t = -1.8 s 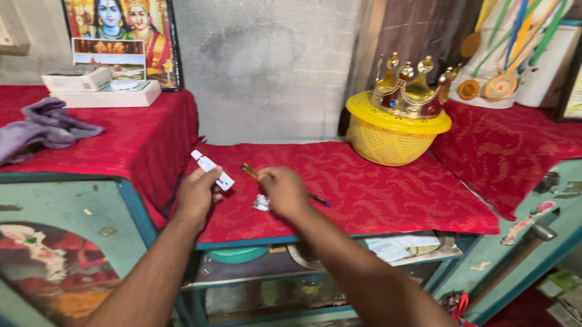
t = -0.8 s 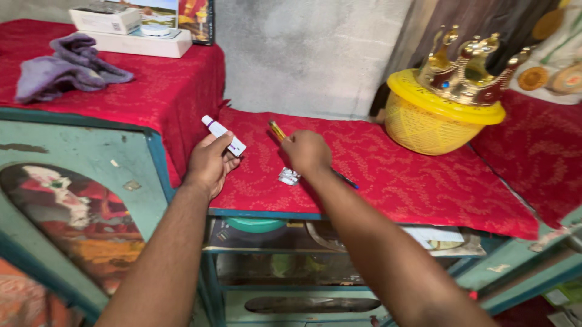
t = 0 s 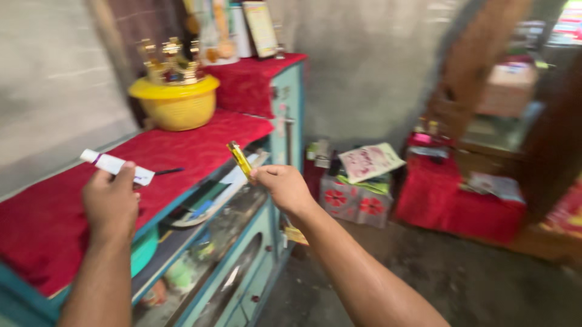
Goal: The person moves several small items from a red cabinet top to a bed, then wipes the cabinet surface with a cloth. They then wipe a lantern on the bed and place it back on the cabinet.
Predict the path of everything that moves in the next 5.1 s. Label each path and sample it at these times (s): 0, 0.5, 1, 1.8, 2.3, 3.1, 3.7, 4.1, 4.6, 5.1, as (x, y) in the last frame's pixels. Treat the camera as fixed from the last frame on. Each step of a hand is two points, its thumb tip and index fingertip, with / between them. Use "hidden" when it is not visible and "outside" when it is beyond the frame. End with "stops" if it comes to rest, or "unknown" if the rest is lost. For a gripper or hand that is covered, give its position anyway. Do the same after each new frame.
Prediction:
white ointment tube: (116, 166) (281, 220) hidden hidden hidden hidden hidden hidden hidden hidden
yellow lighter: (241, 161) (387, 225) outside hidden hidden hidden hidden hidden hidden hidden
left hand: (129, 165)/(134, 172) (296, 221)/(301, 224) outside unknown
right hand: (256, 175)/(253, 185) (412, 250)/(398, 252) outside unknown

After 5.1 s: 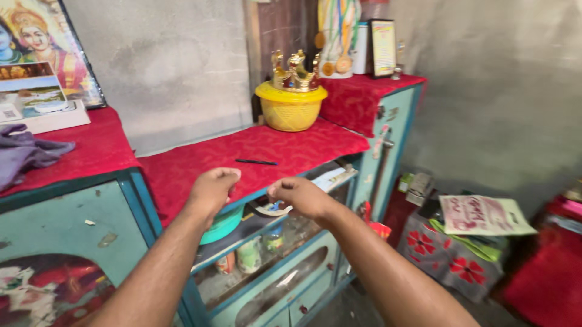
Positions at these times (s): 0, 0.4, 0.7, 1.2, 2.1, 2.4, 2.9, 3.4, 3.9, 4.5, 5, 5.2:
black pen: (256, 162) (256, 162) (253, 160) (252, 163) (300, 172) (299, 230) outside hidden hidden hidden hidden hidden
left hand: (237, 174)/(240, 177) (239, 164)/(236, 156) (235, 173)/(237, 165) (236, 182)/(227, 178) (243, 167)/(246, 162) (220, 217)/(215, 200) outside unknown
right hand: (270, 192)/(270, 199) (269, 155)/(267, 159) (264, 161)/(269, 164) (265, 162)/(268, 163) (315, 186)/(314, 182) (324, 252)/(314, 246) outside unknown

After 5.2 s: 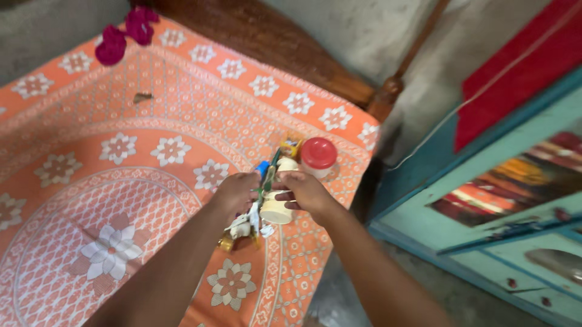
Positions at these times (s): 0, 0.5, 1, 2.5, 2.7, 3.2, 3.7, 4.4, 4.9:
left hand: (257, 175)/(259, 185) (411, 121)/(407, 141) outside outside outside outside outside outside outside
right hand: (283, 174)/(276, 179) (523, 165)/(481, 148) outside outside outside outside outside outside outside

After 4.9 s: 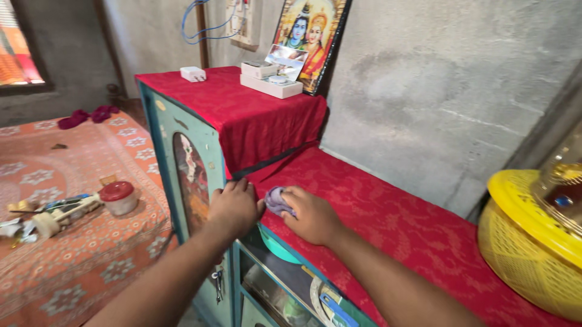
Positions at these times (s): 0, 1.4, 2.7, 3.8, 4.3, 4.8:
purple cloth: (278, 202) (297, 185) (297, 181) (326, 146) (340, 153) (318, 165)
left hand: (261, 202)/(249, 185) (277, 195)/(271, 178) (261, 196)/(257, 180) (262, 200)/(258, 183) (260, 201)/(256, 184) (268, 194)/(266, 180)
right hand: (282, 214)/(281, 194) (299, 194)/(303, 177) (301, 192)/(289, 182) (330, 150)/(326, 141) (340, 154)/(339, 148) (318, 172)/(324, 157)

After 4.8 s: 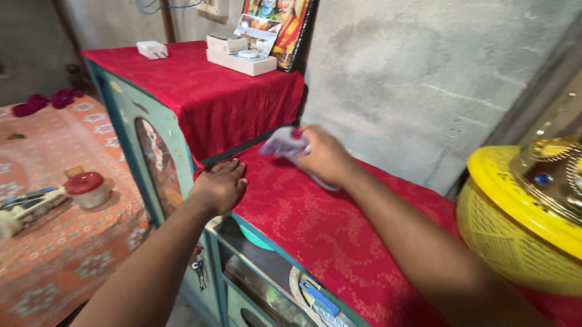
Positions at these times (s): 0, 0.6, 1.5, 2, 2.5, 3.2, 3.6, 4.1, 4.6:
purple cloth: (289, 147) (342, 170) (306, 214) (335, 190) (391, 164) (325, 148) (337, 152) (375, 181) (445, 255)
left hand: (244, 179)/(242, 163) (252, 179)/(253, 163) (265, 167)/(268, 160) (318, 196)/(302, 172) (315, 194)/(298, 172) (293, 151)/(289, 140) (299, 147)/(287, 136) (343, 202)/(335, 182) (337, 218)/(333, 192)
right hand: (295, 155)/(302, 137) (347, 185)/(336, 170) (314, 220)/(300, 208) (352, 203)/(336, 198) (400, 167)/(390, 154) (333, 155)/(325, 145) (346, 161)/(339, 151) (376, 182)/(374, 171) (448, 265)/(457, 253)

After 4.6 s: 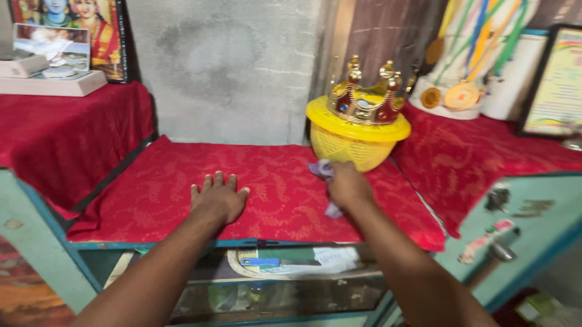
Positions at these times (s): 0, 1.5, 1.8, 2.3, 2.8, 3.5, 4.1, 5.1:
purple cloth: (325, 174) (374, 209) (343, 197) (224, 226) (170, 225) (107, 265) outside hidden
left hand: (247, 189)/(231, 172) (244, 209)/(230, 193) (177, 220)/(164, 209) (148, 223)/(137, 212) (87, 207)/(101, 202) (72, 218)/(95, 221) outside unknown
right hand: (329, 179)/(330, 170) (389, 216)/(378, 201) (351, 203)/(346, 188) (234, 227)/(217, 218) (174, 225)/(157, 223) (100, 251)/(91, 245) outside unknown

